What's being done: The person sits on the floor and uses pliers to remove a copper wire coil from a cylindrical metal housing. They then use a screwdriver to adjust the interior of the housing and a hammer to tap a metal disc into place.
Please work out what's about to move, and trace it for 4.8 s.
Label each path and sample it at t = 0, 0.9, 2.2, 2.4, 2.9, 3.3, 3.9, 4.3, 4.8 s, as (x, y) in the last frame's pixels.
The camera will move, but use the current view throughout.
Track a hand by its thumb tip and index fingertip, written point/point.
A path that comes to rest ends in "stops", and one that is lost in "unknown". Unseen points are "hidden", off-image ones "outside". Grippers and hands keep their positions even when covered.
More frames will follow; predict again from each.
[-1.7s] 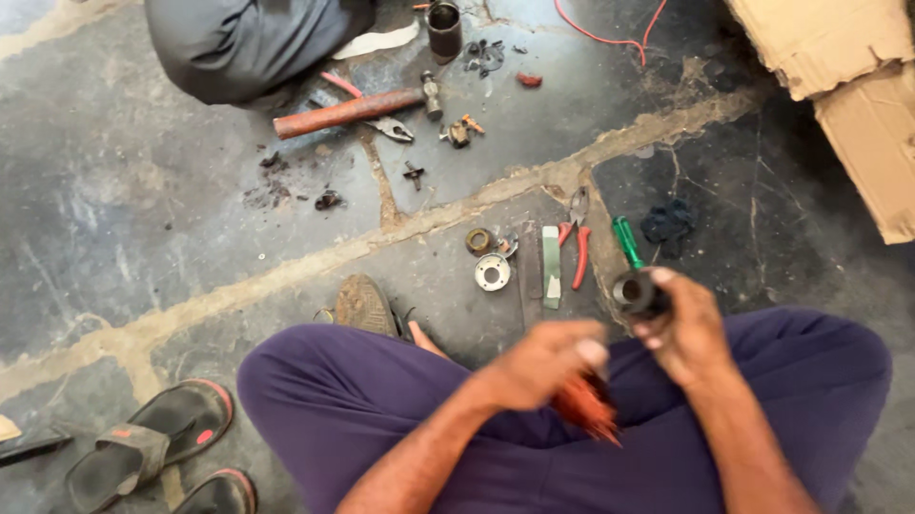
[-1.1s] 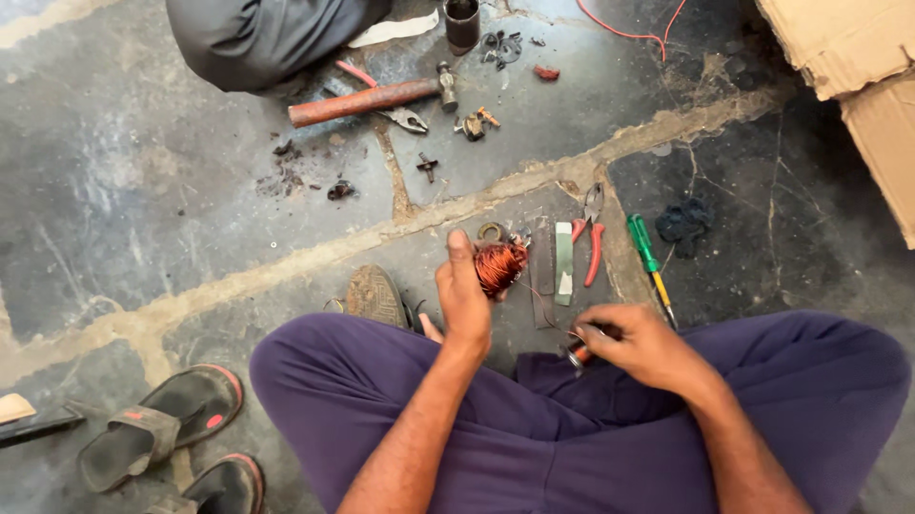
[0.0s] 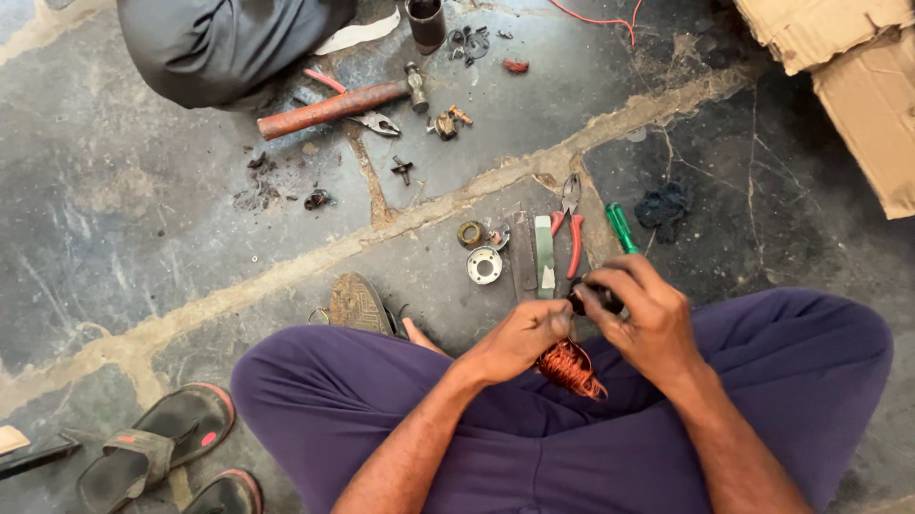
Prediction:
copper wire coil: (569, 368) (537, 262) (525, 268) (532, 274) (495, 259) (549, 289) (549, 297) (567, 330) (568, 346)
black metal spool housing: (596, 297) (634, 272) (637, 254) (636, 258) (566, 332) (602, 287) (622, 282) (604, 308) (636, 299)
left hand: (577, 321)/(563, 334) (529, 271)/(549, 255) (555, 291)/(531, 245) (571, 289)/(534, 253) (510, 252)/(497, 244) (533, 275)/(545, 263) (583, 314)/(546, 284) (579, 359)/(574, 301) (562, 362)/(575, 327)
right hand: (587, 294)/(598, 276) (648, 264)/(632, 258) (630, 262)/(638, 240) (657, 267)/(656, 247) (580, 338)/(571, 316) (584, 302)/(583, 279) (629, 290)/(630, 263) (621, 305)/(604, 275) (652, 282)/(623, 263)

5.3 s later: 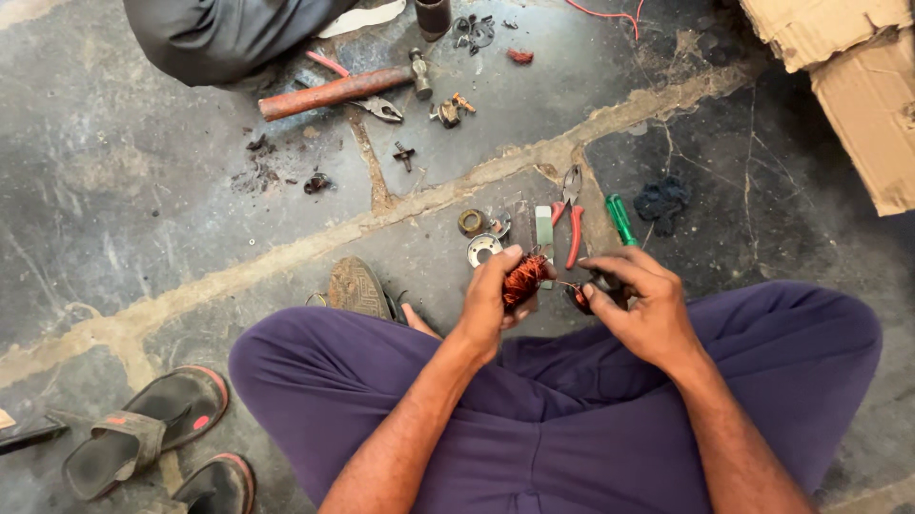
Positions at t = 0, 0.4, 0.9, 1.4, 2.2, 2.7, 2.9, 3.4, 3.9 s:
copper wire coil: (525, 280) (543, 257) (546, 263) (544, 264) (534, 263) (552, 274) (559, 283) (568, 290) (529, 269)
black metal spool housing: (599, 294) (601, 281) (595, 289) (590, 285) (602, 270) (599, 273) (609, 267) (619, 272) (584, 328)
left hand: (508, 247)/(549, 269) (542, 259)/(534, 232) (565, 274)/(543, 240) (566, 277)/(546, 242) (542, 258)/(529, 243) (514, 256)/(551, 246) (526, 262)/(559, 258) (586, 303)/(566, 265) (552, 267)/(517, 256)
right hand: (586, 292)/(584, 261) (586, 296)/(595, 264) (579, 302)/(594, 270) (572, 294)/(599, 269) (606, 293)/(625, 271) (595, 286)/(605, 266) (606, 277)/(624, 255) (645, 259)/(630, 250) (586, 307)/(562, 288)

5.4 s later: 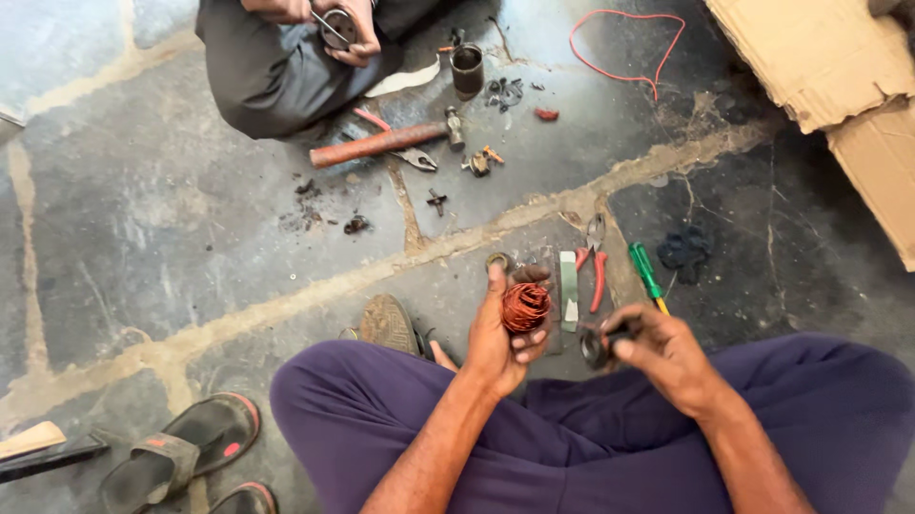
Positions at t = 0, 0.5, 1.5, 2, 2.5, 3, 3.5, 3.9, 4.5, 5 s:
copper wire coil: (525, 307) (504, 292) (527, 302) (599, 373) (546, 332) (539, 316) (510, 296) (543, 304) (548, 312) (560, 315)
black metal spool housing: (606, 341) (581, 340) (603, 323) (636, 310) (610, 337) (631, 286) (581, 374) (597, 380) (607, 358) (595, 358)
left hand: (493, 271)/(543, 291) (463, 266)/(511, 286) (493, 269)/(532, 296) (599, 321)/(591, 353) (546, 294)/(577, 309) (512, 273)/(564, 309) (473, 264)/(518, 277) (527, 278)/(520, 280) (584, 325)/(546, 302) (576, 335)/(569, 295)
right hand: (621, 339)/(609, 325) (574, 350)/(572, 328) (613, 327)/(606, 308) (657, 292)/(636, 279) (612, 322)/(603, 310) (641, 294)/(654, 281) (578, 376)/(574, 364) (581, 392)/(578, 374) (600, 373)/(600, 349) (582, 374)/(585, 350)

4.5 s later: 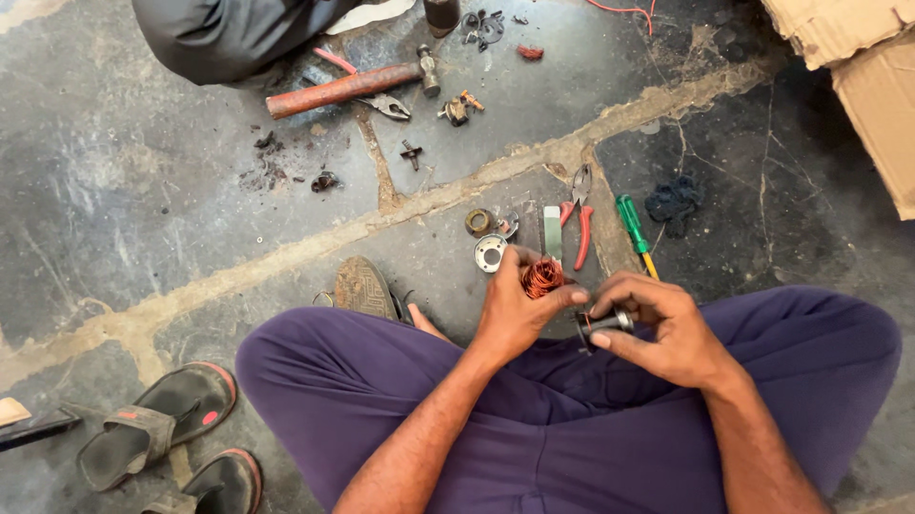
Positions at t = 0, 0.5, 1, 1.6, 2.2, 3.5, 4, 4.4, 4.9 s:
copper wire coil: (542, 277) (554, 280) (531, 260) (565, 296) (523, 264) (514, 265) (508, 236) (553, 250) (514, 226)
black metal spool housing: (603, 326) (588, 324) (573, 306) (643, 259) (599, 285) (679, 275) stops
left hand: (580, 290)/(539, 266) (570, 301)/(564, 259) (560, 277)/(522, 232) (598, 310)/(558, 276) (492, 242)/(518, 244) (489, 238)/(512, 237) (512, 240)/(506, 221) (569, 255)/(550, 229) (541, 226)/(521, 208)
right hand: (595, 341)/(596, 316) (577, 341)/(580, 316) (565, 315)/(572, 293) (643, 261)/(645, 249) (587, 279)/(591, 275) (561, 307)/(554, 289) (581, 266)/(574, 255) (573, 303)/(570, 289) (569, 305)/(571, 271)

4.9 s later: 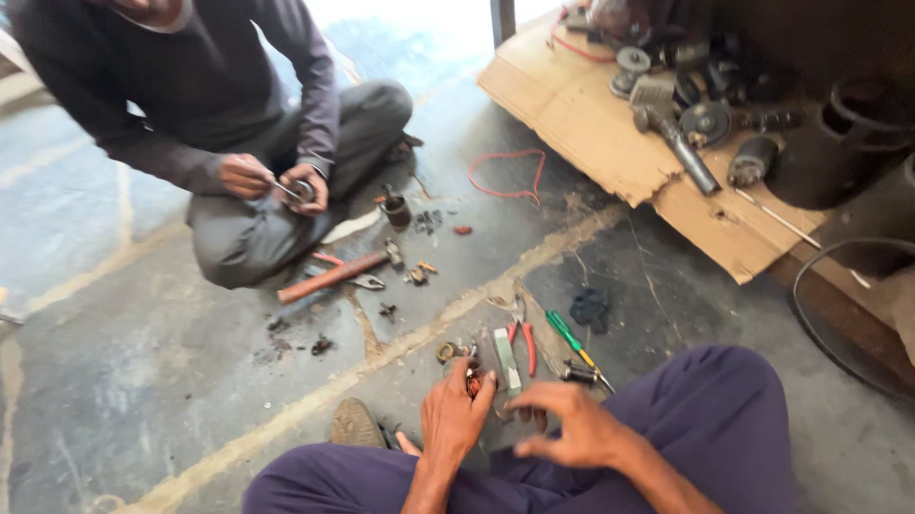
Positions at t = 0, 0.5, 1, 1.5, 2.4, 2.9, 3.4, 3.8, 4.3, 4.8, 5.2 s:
copper wire coil: (473, 381) (479, 393) (494, 435) outside (515, 418) (509, 373) (515, 370) (454, 355) (484, 369) (507, 366) (506, 370)
red-handled cutting pliers: (520, 327) (520, 327) (520, 327) (520, 327) (520, 327) (520, 327) (520, 327) (520, 327) (522, 368) (548, 331) (523, 377)
left hand: (492, 377)/(477, 367) (496, 389)/(477, 392) (463, 432)/(482, 434) outside (531, 448)/(495, 398) (516, 381)/(506, 358) (517, 383)/(506, 345) (474, 359)/(446, 341) (502, 380)/(476, 352) (519, 381)/(503, 349) (521, 387)/(501, 357)
right hand: (523, 437)/(519, 409) (526, 432)/(526, 417) (525, 415)/(519, 394) outside/(518, 491) (540, 432)/(529, 379) (529, 379)/(514, 367) (524, 370)/(514, 365) (535, 415)/(554, 384) (549, 390)/(558, 386) (578, 358)/(560, 342) (535, 394)/(540, 386)

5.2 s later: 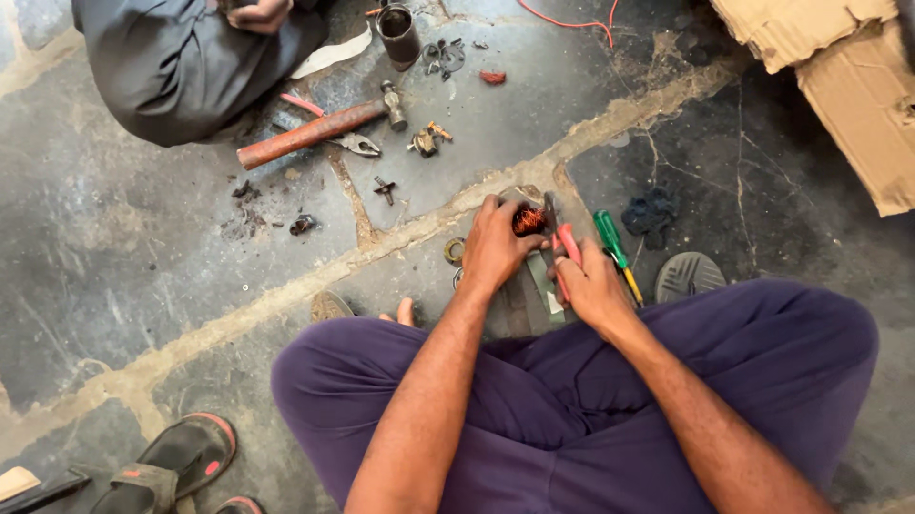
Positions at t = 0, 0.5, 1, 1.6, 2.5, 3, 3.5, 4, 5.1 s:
red-handled cutting pliers: (560, 240) (548, 243) (553, 227) (543, 244) (537, 246) (548, 235) (555, 246) (546, 253) (561, 229)
left hand: (545, 241)/(523, 203) (544, 243)/(523, 211) (543, 247)/(519, 215) (533, 252)/(519, 210) (531, 257)/(517, 213) (528, 259)/(514, 213) (530, 256)/(515, 212) (533, 253)/(518, 211) (536, 247)/(518, 205)
right hand: (563, 252)/(569, 241) (548, 276)/(562, 204) (555, 267)/(574, 194) (552, 289)/(558, 209) (546, 286)/(555, 213) (547, 279)/(567, 214) (545, 274)/(571, 208) (549, 278)/(569, 250) (555, 273)/(576, 251)

